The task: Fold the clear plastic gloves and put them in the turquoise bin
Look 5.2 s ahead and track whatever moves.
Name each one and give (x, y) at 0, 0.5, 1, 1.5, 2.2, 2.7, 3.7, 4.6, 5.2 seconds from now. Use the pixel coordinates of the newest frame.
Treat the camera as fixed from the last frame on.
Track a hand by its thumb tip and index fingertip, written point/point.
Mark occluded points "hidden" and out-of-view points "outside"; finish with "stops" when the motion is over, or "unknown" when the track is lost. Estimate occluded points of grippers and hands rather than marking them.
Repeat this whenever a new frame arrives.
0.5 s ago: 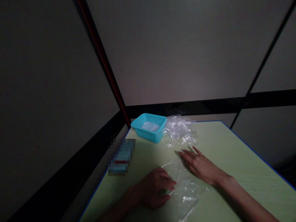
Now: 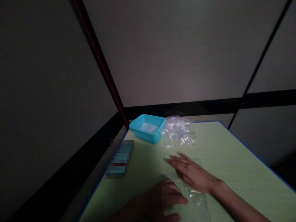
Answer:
clear plastic glove: (183, 191) (182, 190) (179, 185) (179, 186) (177, 183) (177, 185) (183, 184) (183, 181) (179, 178)
left hand: (180, 212)/(186, 202) (163, 172)/(169, 161) (157, 165)/(162, 157) (160, 168)/(163, 164) (163, 174)/(166, 162) (163, 184)/(166, 164) (181, 196)/(181, 172) (179, 180)/(178, 157) (173, 175)/(170, 154)
right hand: (183, 173)/(169, 163) (193, 157)/(188, 155) (191, 158)/(182, 151) (186, 161)/(184, 164) (184, 162)/(182, 163) (186, 166)/(181, 160) (187, 166)/(181, 164) (186, 169)/(180, 165) (185, 173)/(178, 159)

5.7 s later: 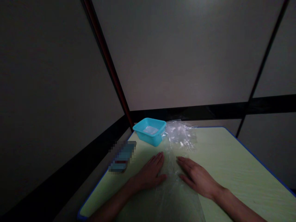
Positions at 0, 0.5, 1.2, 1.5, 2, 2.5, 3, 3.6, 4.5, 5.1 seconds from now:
left hand: (167, 178)/(165, 157) (167, 179)/(164, 157) (165, 187)/(162, 162) (167, 189)/(165, 162) (174, 204)/(176, 172) unknown
right hand: (181, 176)/(176, 163) (181, 176)/(176, 162) (180, 185)/(176, 161) (180, 186)/(176, 161) (180, 190)/(175, 163) unknown

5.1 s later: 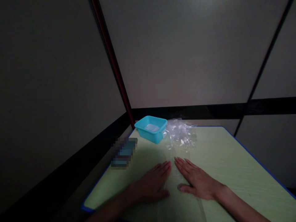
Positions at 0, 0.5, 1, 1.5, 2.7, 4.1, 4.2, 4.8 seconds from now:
clear plastic glove: (177, 180) (178, 181) (178, 178) (179, 179) (180, 167) (176, 159) stops
right hand: (181, 192)/(175, 163) (183, 199)/(179, 183) outside (203, 216)/(199, 219) (200, 174)/(183, 158) (191, 160)/(190, 151) stops

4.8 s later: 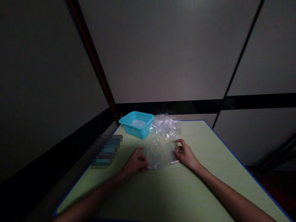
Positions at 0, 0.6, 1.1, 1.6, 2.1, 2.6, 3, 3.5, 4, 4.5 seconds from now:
right hand: (175, 152)/(175, 144) (175, 153)/(175, 143) (177, 158)/(175, 144) (178, 162)/(174, 147) (178, 161)/(174, 146) (178, 164)/(173, 147) (178, 163)/(173, 147) (179, 165)/(173, 149) (178, 164)/(173, 150) (176, 161)/(174, 150)

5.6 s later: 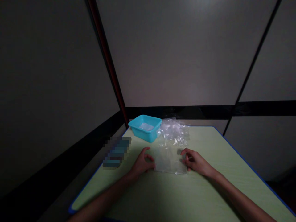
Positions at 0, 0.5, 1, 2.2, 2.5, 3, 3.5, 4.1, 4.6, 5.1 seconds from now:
right hand: (183, 161)/(182, 157) (182, 161)/(182, 157) (182, 166)/(182, 156) (181, 165)/(182, 158) (181, 164)/(182, 159) (181, 164)/(182, 160) (181, 166)/(182, 161) (182, 164)/(184, 162) (184, 170)/(185, 163) (187, 169)/(187, 162)

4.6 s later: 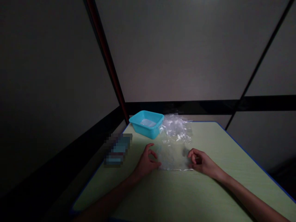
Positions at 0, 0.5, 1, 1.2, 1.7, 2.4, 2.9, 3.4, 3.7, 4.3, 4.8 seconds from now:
left hand: (160, 164)/(154, 146) (160, 165)/(154, 146) (160, 167)/(155, 146) (160, 168)/(155, 146) (159, 168)/(155, 147) (159, 167)/(156, 147) (160, 168)/(156, 148) (160, 162)/(161, 152) (157, 164)/(160, 155) (157, 166)/(160, 158) (157, 158)/(158, 148)
right hand: (189, 167)/(189, 160) (191, 165)/(191, 158) (192, 167)/(191, 159) (191, 167)/(191, 159) (191, 168)/(190, 160) (191, 168)/(190, 160) (192, 168)/(190, 161) (192, 164)/(191, 160) (196, 163)/(197, 158) (190, 167)/(192, 153) (188, 159)/(189, 148)

